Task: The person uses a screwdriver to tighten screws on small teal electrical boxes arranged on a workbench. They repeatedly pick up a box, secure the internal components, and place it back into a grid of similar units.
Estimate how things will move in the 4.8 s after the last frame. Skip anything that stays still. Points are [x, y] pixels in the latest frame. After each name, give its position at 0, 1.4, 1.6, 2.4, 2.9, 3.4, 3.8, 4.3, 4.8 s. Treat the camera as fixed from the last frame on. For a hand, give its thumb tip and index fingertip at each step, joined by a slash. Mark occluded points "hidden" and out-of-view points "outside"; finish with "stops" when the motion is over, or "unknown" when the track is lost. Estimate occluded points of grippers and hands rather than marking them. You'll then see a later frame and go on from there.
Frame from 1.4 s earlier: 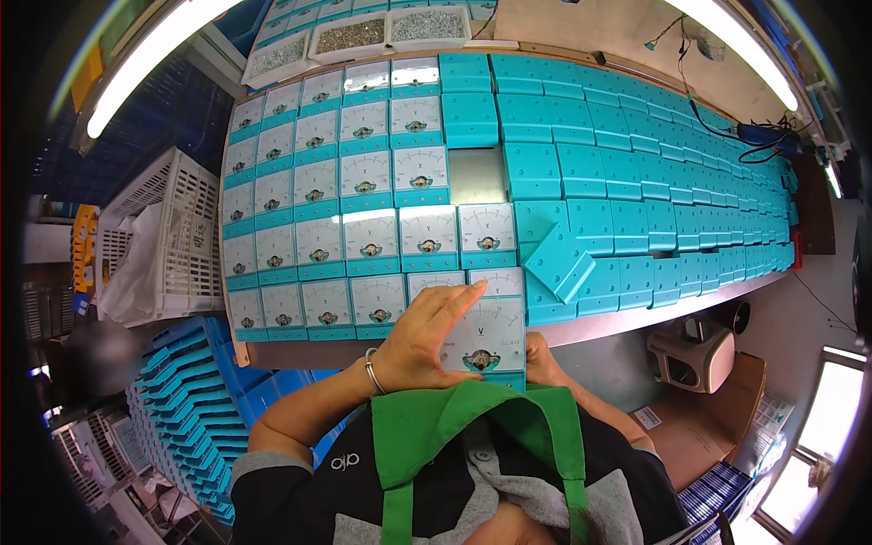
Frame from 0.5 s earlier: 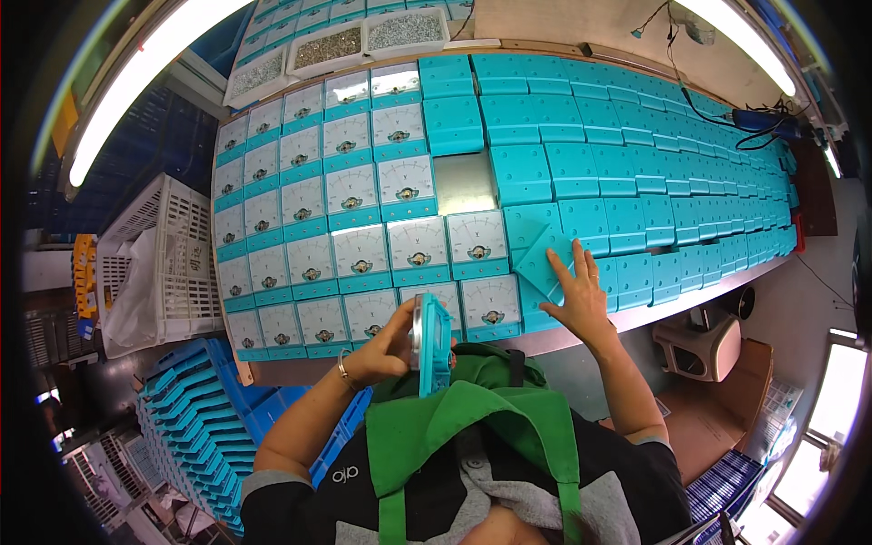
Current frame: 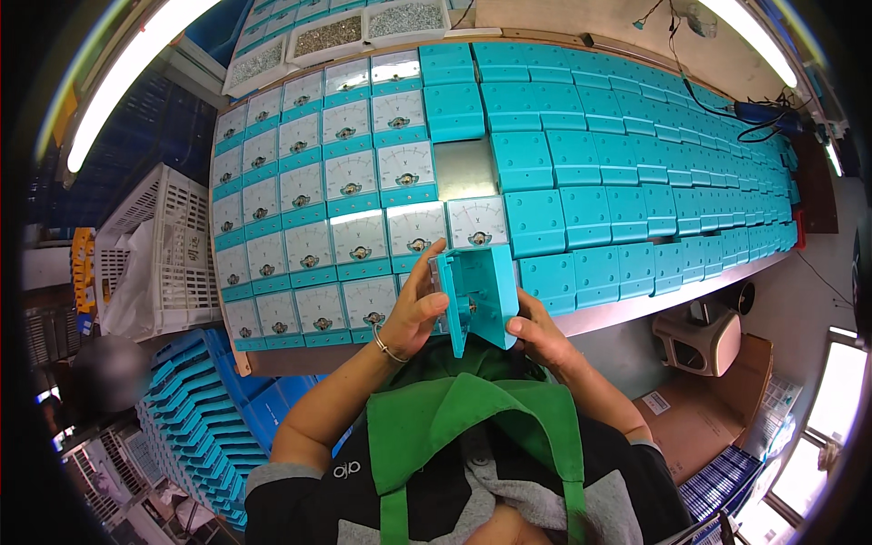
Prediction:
teal meter back cover: [488, 294] [463, 157] stops
teal voltmeter box: [493, 289] [493, 289] [493, 289] [495, 307] [470, 319] [460, 314] stops
teal voltmeter front panel with white dial: [431, 297] [431, 297] [431, 297] [431, 297] [431, 297] [429, 307] [460, 314] [449, 356] [453, 361]
teal meter back cover: hidden hidden hidden hidden hidden hidden [504, 313] [483, 293] hidden
red-handled screwdriver: hidden [542, 273] [550, 289] hidden hidden hidden hidden hidden hidden
left hand: [445, 296]/[445, 244] [448, 154]/[440, 117] [456, 229]/[463, 183] [529, 217]/[538, 192] [413, 309]/[420, 265] [421, 326]/[418, 270] [459, 345]/[444, 260] [456, 376]/[437, 282] [459, 385]/[445, 290]
right hand: [509, 321]/[486, 281] [527, 274]/[525, 261] [533, 290]/[532, 275] [517, 313]/[499, 278] [468, 314]/[459, 263] [472, 286]/[483, 237] [514, 289]/[470, 294] [483, 346]/[481, 303] [476, 376]/[468, 363]

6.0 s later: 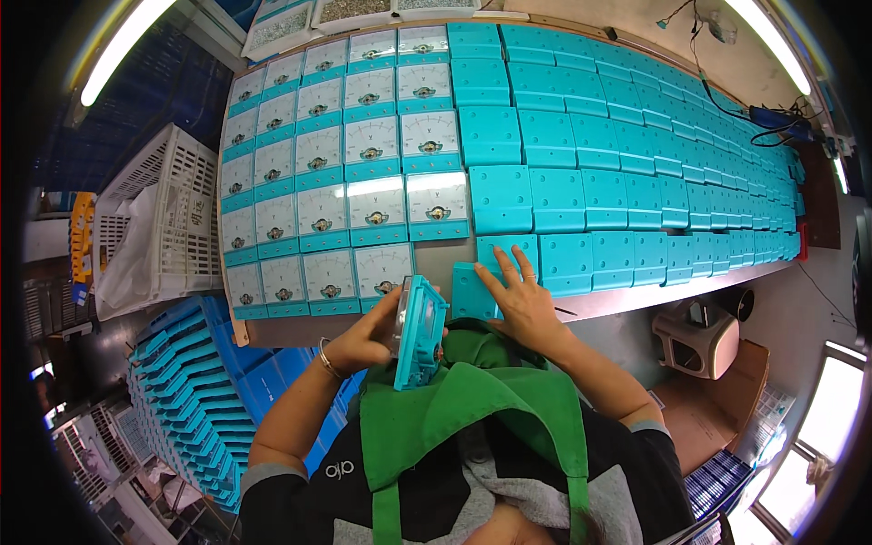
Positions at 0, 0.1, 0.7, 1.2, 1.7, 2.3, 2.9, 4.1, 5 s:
teal voltmeter front panel with white dial: [420, 332] [408, 334] [437, 286] [439, 288] [434, 233] hidden hidden hidden hidden
teal meter back cover: [476, 290] [472, 291] [476, 274] [476, 282] [442, 270] stops
teal voltmeter front panel with white dial: [437, 206] [437, 206] [437, 206] [437, 206] [437, 206] [436, 205] [459, 246] [417, 325] [392, 315]
red-handled screwdriver: [564, 312] [560, 307] [514, 326] [513, 325] [507, 278] [519, 255] hidden hidden hidden
left hand: [399, 349]/[423, 278] [391, 312]/[420, 272] [446, 281]/[437, 227] [454, 286]/[439, 227] [430, 286]/[405, 241] [427, 227]/[430, 175] [451, 293]/[442, 202] [417, 365]/[425, 276] [365, 331]/[403, 263]
right hand: [497, 316]/[481, 266] [497, 320]/[475, 267] [500, 286]/[476, 258] [495, 304]/[474, 259] [474, 297]/[495, 236] [495, 261]/[490, 239] [510, 256]/[506, 214] [444, 349]/[432, 336] [526, 267]/[522, 211]

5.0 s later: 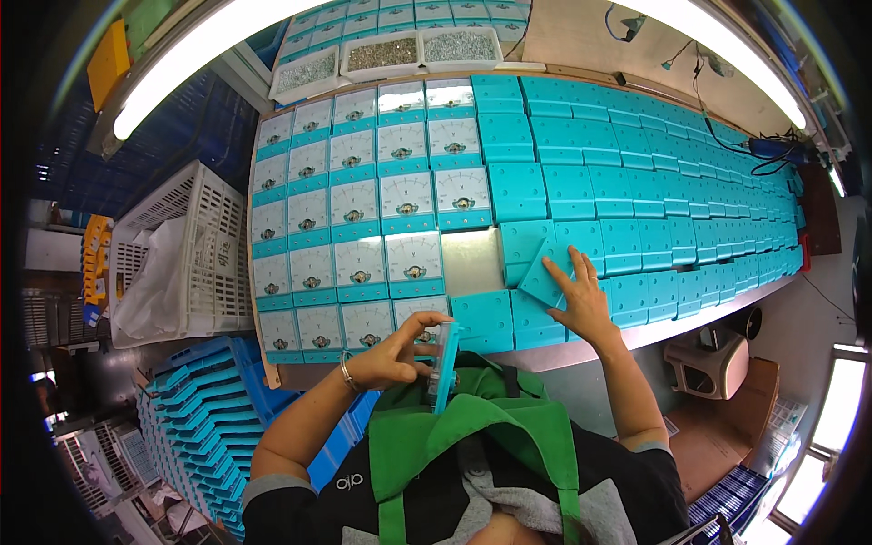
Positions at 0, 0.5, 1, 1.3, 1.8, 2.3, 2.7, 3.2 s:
teal voltmeter front panel with white dial: [444, 365] [444, 308] [444, 317] [450, 316] [466, 270] hidden hidden hidden
teal meter back cover: [548, 272] [484, 305] [481, 308] [477, 314] [472, 305] [470, 262] stops
red-handled screwdriver: hidden [518, 362] [516, 364] [517, 336] [517, 296] [531, 271] [535, 269] [548, 238]
left hand: [417, 380]/[444, 314] [433, 297]/[444, 258] [437, 311]/[446, 264] [451, 318]/[445, 261] [444, 320]/[437, 275] [451, 257]/[454, 230] [439, 217]/[452, 168] [470, 177]/[471, 139]
right hand: [550, 312]/[547, 261] [503, 325]/[484, 289] [500, 325]/[481, 292] [482, 339]/[477, 289] [487, 309]/[498, 260] [507, 274]/[520, 234] [514, 270]/[518, 236] [530, 234]/[532, 210]

